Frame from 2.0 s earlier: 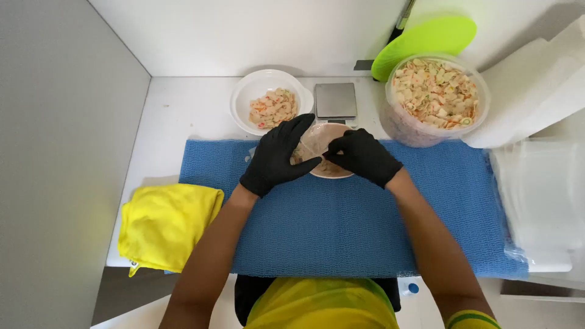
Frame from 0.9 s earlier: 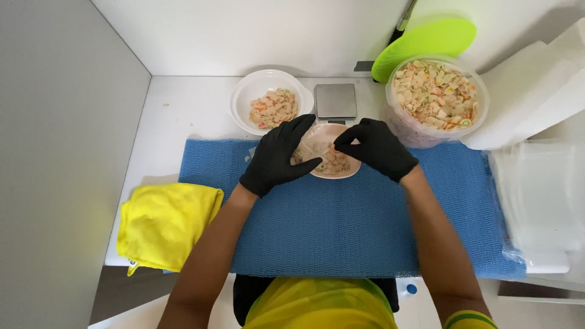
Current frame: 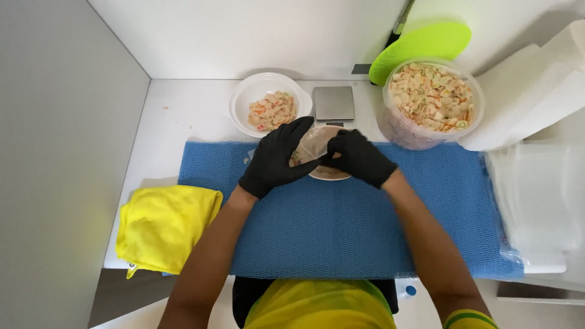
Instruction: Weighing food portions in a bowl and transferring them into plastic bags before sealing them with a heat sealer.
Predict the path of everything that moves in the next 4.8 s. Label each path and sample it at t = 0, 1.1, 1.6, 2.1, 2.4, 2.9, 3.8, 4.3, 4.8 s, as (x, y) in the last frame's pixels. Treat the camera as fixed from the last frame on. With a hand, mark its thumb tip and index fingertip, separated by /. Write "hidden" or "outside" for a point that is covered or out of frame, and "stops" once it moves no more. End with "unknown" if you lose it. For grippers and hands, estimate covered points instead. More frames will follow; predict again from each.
right hand: (320, 162)/(331, 159) (332, 159)/(329, 151) (320, 168)/(330, 161) (324, 157)/(326, 148) (320, 168)/(321, 149) (332, 126)/(333, 121) (332, 150)/(332, 146) (325, 154)/(327, 143) (334, 142)/(332, 139)

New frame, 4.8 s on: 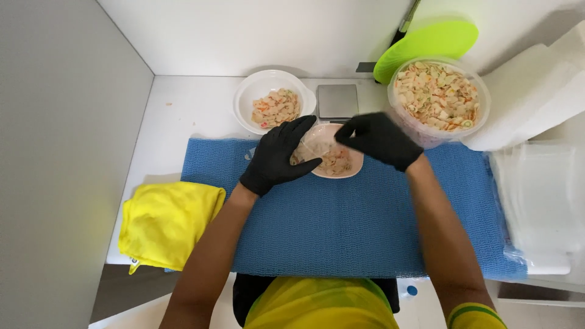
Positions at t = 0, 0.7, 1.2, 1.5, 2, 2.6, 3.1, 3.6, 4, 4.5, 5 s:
clear plastic bag with food pieces: (303, 151) (301, 151) (302, 150) (305, 150) (305, 150) (308, 149) (275, 139) (297, 151) stops
left hand: (321, 162)/(314, 119) (321, 163)/(314, 117) (321, 163)/(315, 118) (321, 163)/(316, 118) (322, 162)/(316, 118) (323, 167)/(316, 118) (293, 142)/(280, 102) (318, 163)/(310, 118) stops
right hand: (338, 140)/(336, 138) (324, 160)/(327, 155) (337, 132)/(337, 126) (325, 155)/(329, 150) (327, 137)/(326, 131) (328, 145)/(332, 141) (335, 133)/(336, 127) (339, 134)/(339, 131) (329, 146)/(332, 137) (337, 123)/(340, 113) (336, 143)/(340, 138)

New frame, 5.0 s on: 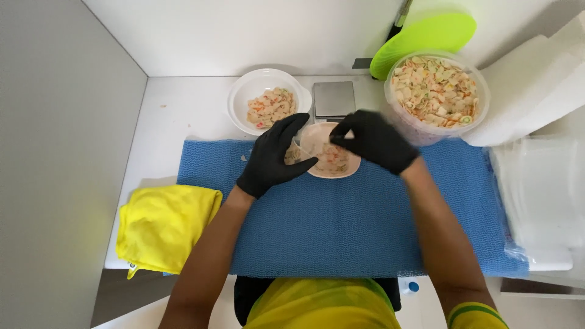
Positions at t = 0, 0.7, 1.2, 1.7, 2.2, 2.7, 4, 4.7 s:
clear plastic bag with food pieces: (295, 151) (293, 150) (303, 148) (296, 147) (300, 148) (298, 148) (299, 150) (264, 148)
left hand: (317, 161)/(305, 117) (315, 159)/(303, 115) (321, 163)/(312, 118) (318, 160)/(305, 115) (318, 159)/(307, 116) (318, 160)/(306, 115) (318, 163)/(310, 118) (250, 121)/(239, 88)
right hand: (332, 143)/(337, 137) (328, 162)/(329, 151) (326, 127)/(326, 121) (325, 161)/(330, 151) (334, 128)/(333, 125) (322, 156)/(326, 147) (324, 155)/(327, 150) (315, 163)/(314, 154)

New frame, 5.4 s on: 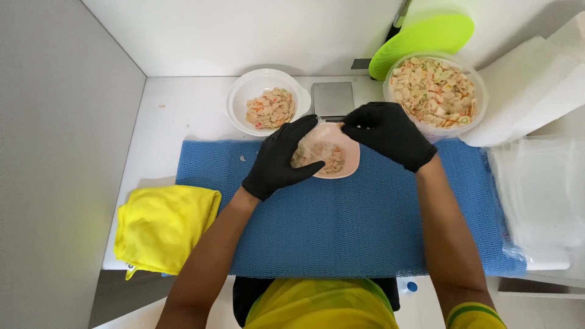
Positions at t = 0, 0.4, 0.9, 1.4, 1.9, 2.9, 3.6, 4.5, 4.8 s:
clear plastic bag with food pieces: (305, 150) (282, 143) (299, 150) stops
left hand: (324, 164)/(316, 121) (298, 146)/(286, 108) (320, 160)/(310, 118) (317, 160)/(305, 117) (317, 159)/(309, 117) (315, 160)/(306, 116) (319, 160)/(310, 118) (315, 157)/(307, 117) (315, 157)/(307, 118)
right hand: (344, 131)/(344, 126) (333, 142)/(331, 137) (326, 154)/(325, 150) (338, 125)/(339, 123) (324, 157)/(326, 150) (322, 154)/(327, 141) (338, 119)/(340, 112) (317, 158)/(325, 148) (327, 153)/(327, 147)

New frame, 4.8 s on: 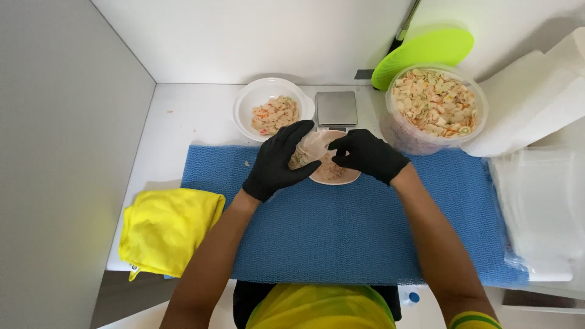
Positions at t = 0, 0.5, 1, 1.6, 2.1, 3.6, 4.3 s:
clear plastic bag with food pieces: (302, 154) (294, 157) (295, 155) (286, 148) (307, 155) stops
left hand: (319, 162)/(312, 124) (316, 165)/(304, 123) (317, 162)/(307, 122) (302, 150)/(287, 110) (325, 168)/(317, 123) (321, 165)/(309, 121) (321, 167)/(312, 124)
right hand: (330, 159)/(331, 153) (341, 143)/(344, 127) (330, 158)/(334, 158) (341, 132)/(339, 124) (329, 156)/(332, 150) (345, 124)/(341, 120) (343, 144)/(340, 137)

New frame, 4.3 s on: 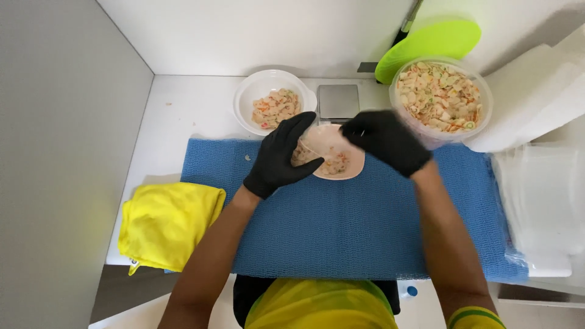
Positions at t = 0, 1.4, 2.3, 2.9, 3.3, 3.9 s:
left hand: (323, 161)/(314, 117) (327, 161)/(317, 115) (327, 162)/(318, 116) (316, 153)/(302, 112) (323, 158)/(311, 115) (315, 151)/(300, 109)
right hand: (345, 138)/(342, 130) (330, 131)/(326, 113) (345, 128)/(347, 121) (326, 163)/(322, 150) (341, 129)/(341, 121) (316, 165)/(311, 152)

